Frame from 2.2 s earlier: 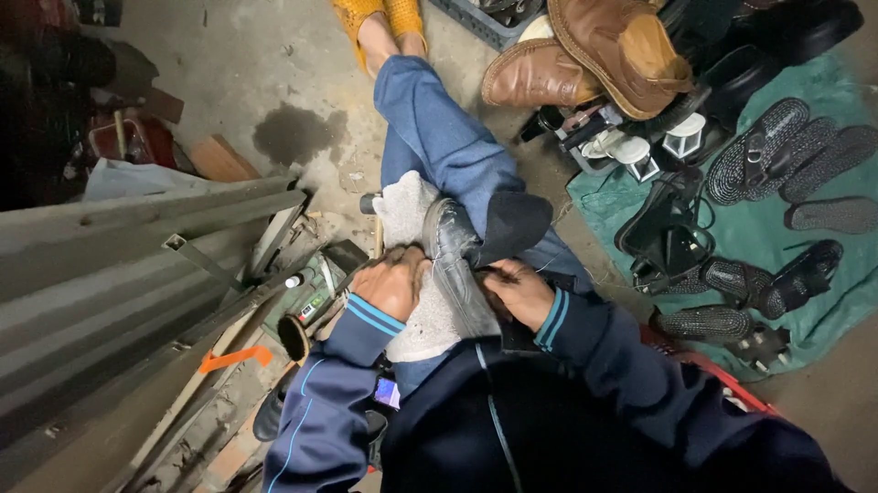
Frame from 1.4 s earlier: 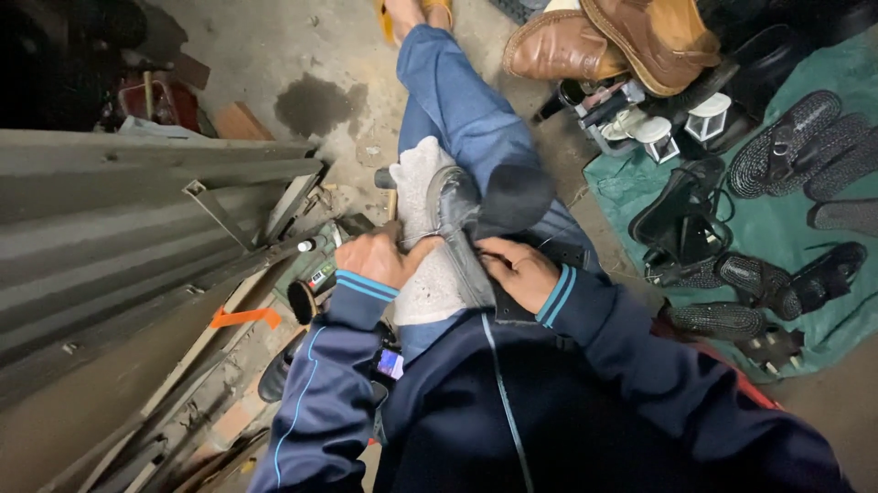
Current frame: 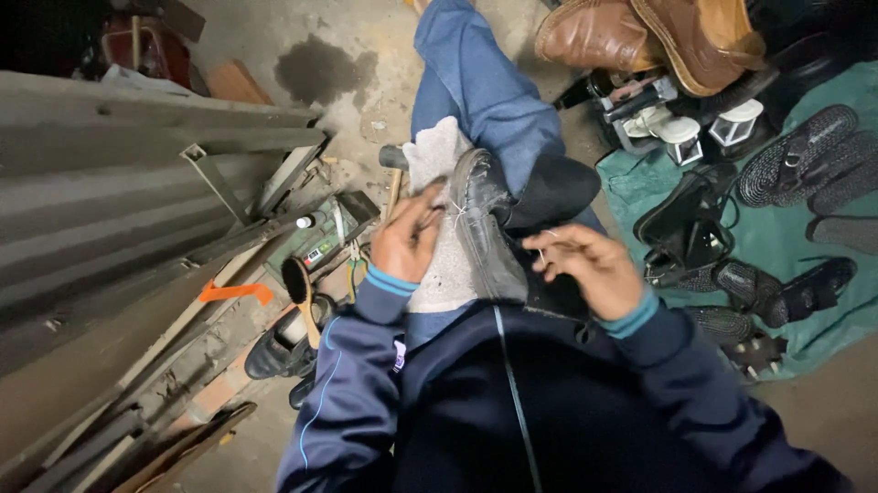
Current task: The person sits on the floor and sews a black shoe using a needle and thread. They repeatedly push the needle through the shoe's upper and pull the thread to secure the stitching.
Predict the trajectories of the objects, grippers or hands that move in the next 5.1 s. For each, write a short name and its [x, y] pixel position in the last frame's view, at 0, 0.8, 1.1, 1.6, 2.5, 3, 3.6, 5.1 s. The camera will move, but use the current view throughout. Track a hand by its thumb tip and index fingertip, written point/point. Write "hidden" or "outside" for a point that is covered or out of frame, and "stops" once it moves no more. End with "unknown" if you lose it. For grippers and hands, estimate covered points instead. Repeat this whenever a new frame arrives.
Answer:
black leather shoe: [501, 233] [502, 232] [500, 231] [506, 224] [512, 240] [520, 235] stops
stitching awl needle: [428, 222] [397, 240] [413, 221] [436, 236] [386, 283] [285, 331] [446, 251] [415, 258]
white thread: [457, 208] [443, 220] [448, 213] [460, 214] [446, 216] [438, 231] [472, 219] [464, 220]
left hand: [439, 214]/[443, 187] [419, 233]/[412, 252] [430, 214]/[419, 212] [444, 236]/[449, 213] [400, 265]/[402, 259] [299, 315]/[305, 334] [457, 237]/[465, 227] [431, 249]/[425, 226]
right hand: [552, 253]/[538, 237] [514, 251]/[503, 242] [543, 253]/[535, 239] [484, 253]/[505, 216] [502, 250]/[499, 227] [605, 235]/[610, 248] [550, 238]/[539, 225] [511, 243]/[508, 241]

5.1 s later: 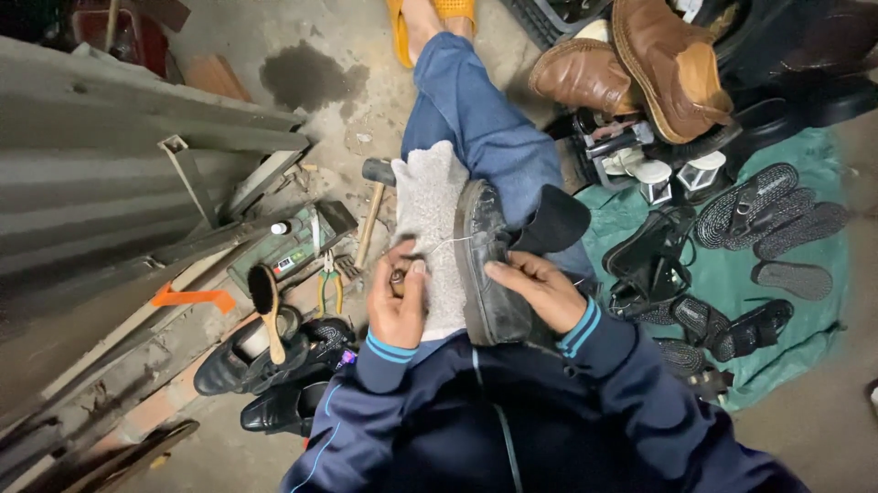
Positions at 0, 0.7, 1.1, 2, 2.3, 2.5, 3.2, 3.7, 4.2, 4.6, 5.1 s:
stitching awl needle: [399, 275] [451, 261] [451, 259] [454, 255] [452, 256] [451, 256] [454, 252] [453, 250] [459, 244] [458, 248] [447, 251]
left hand: [416, 267]/[411, 244] [441, 283]/[456, 258] [439, 286]/[459, 262] [434, 280]/[456, 256] [433, 283]/[454, 260] [429, 286]/[453, 259] [429, 281]/[454, 259] [433, 279]/[460, 254] [433, 272]/[457, 251] [437, 276]/[460, 257] [452, 274]/[466, 258]
right hand: [494, 267]/[489, 265] [478, 253]/[487, 268] [482, 255]/[486, 268] [479, 253]/[485, 267] [473, 255]/[481, 268] [470, 255]/[477, 273] [475, 251]/[484, 274] [480, 266]/[484, 284] [478, 252]/[479, 264] [478, 250]/[481, 267] [468, 255]/[469, 273]

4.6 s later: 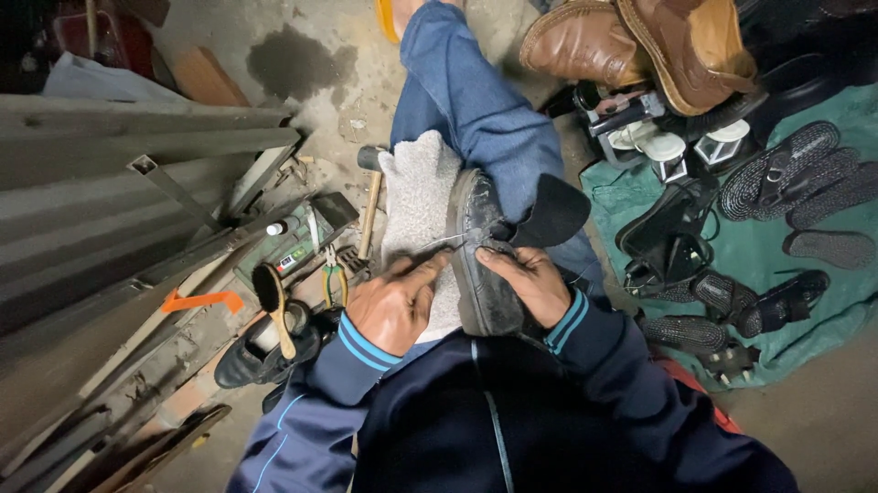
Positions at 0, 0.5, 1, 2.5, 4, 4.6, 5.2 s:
black leather shoe: [494, 252] [492, 251] [499, 262] [491, 264] [515, 251] [494, 245] [495, 251]
stitching awl needle: [447, 252] [438, 253] [438, 240] [442, 249] [450, 227] [450, 234] [379, 271]
white thread: [444, 241] [444, 241] [543, 286] [530, 275] hidden [453, 228] [435, 237]
left hand: [426, 283]/[451, 261] [443, 278]/[459, 259] [424, 258]/[431, 248] [452, 290]/[440, 243] [451, 239]/[440, 246] [451, 244]/[442, 236] [400, 277]/[364, 282]
right hand: [471, 250]/[477, 265] [465, 252]/[467, 270] [629, 283]/[647, 286] [630, 284]/[611, 271] [518, 267]/[508, 260] [497, 256]/[492, 267] [557, 280]/[535, 267]

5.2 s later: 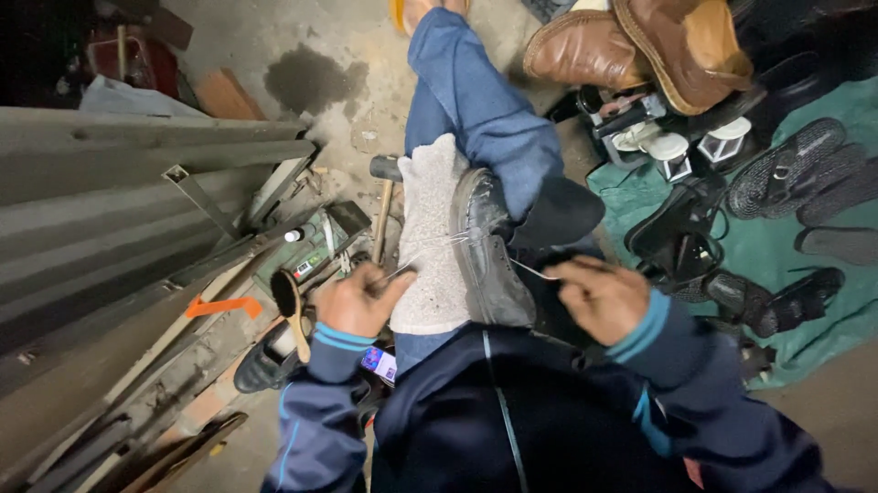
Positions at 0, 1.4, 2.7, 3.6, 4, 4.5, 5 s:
stitching awl needle: [392, 275] [395, 256] [420, 277] [430, 271] [419, 276] [448, 254] [452, 251]
left hand: [413, 280]/[378, 286] [422, 238]/[409, 246] [440, 268]/[414, 220] [435, 270]/[445, 256] [430, 263]/[431, 272] [438, 281]/[449, 259] [436, 275]/[450, 258]
right hand: [566, 278]/[544, 266] [498, 266]/[517, 249] [512, 274]/[518, 268] [525, 277]/[505, 256] [531, 276]/[515, 258] [490, 257]/[489, 261] [489, 252]/[491, 258]

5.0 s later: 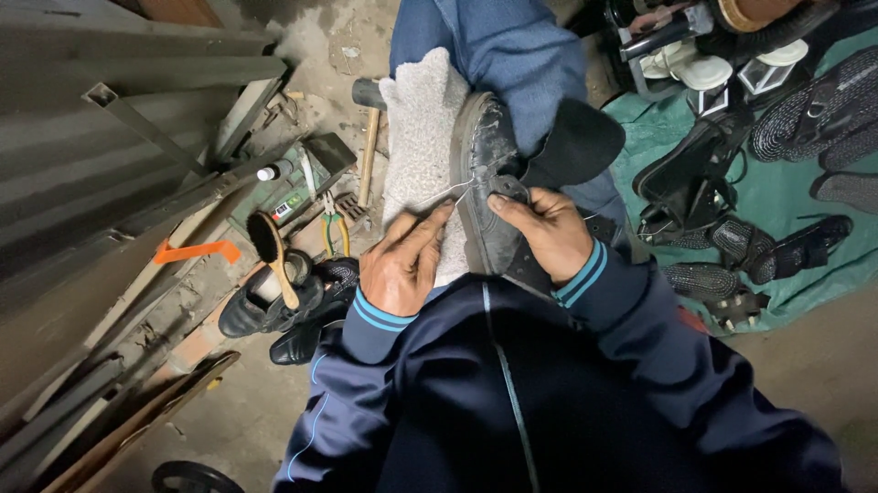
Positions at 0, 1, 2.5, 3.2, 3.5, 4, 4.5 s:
black leather shoe: [505, 192] [503, 201] [519, 215] [501, 206] stops
white thread: [453, 189] [453, 189] [538, 237] [462, 199] [457, 194] stops
left hand: [434, 230]/[451, 210] [441, 238]/[455, 221] [443, 210]/[445, 204] [445, 209]/[440, 211] [439, 202]/[440, 206] [441, 209]/[439, 205] [447, 205]/[436, 205]
right hand: [494, 201]/[494, 207] [473, 209]/[482, 213] [555, 231]/[546, 230] [500, 216]/[498, 206] [493, 206]/[490, 197] [496, 217]/[486, 206] [498, 222]/[486, 209]

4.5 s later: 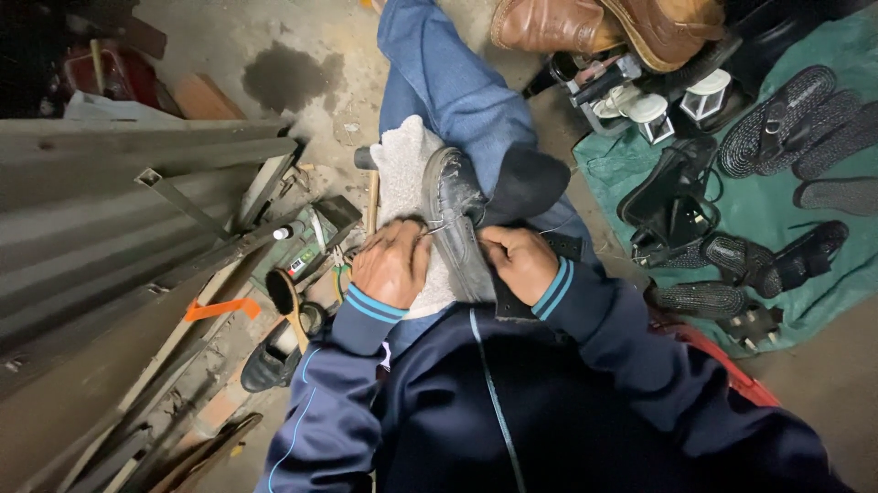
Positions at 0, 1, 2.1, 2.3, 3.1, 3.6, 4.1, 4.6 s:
stitching awl needle: [429, 230] [365, 276] [377, 280] [375, 275] [416, 268] [413, 258] [302, 282] [239, 276]
white thread: [436, 226] [431, 229] [425, 236] [425, 235] [435, 235] [433, 238] [384, 249] [355, 232]
left hand: [430, 235]/[422, 237] [393, 261]/[384, 278] [396, 258]/[390, 289] [392, 257]/[389, 271] [430, 271]/[418, 270] [414, 248]/[414, 243] [310, 304]/[318, 294] [283, 280]/[221, 257]
right hand: [481, 247]/[469, 238] [570, 257]/[568, 262] [494, 255]/[483, 220] [496, 247]/[484, 234] [515, 248]/[511, 250] [517, 251]/[515, 252] [568, 225]/[578, 224] [501, 259]/[514, 262]

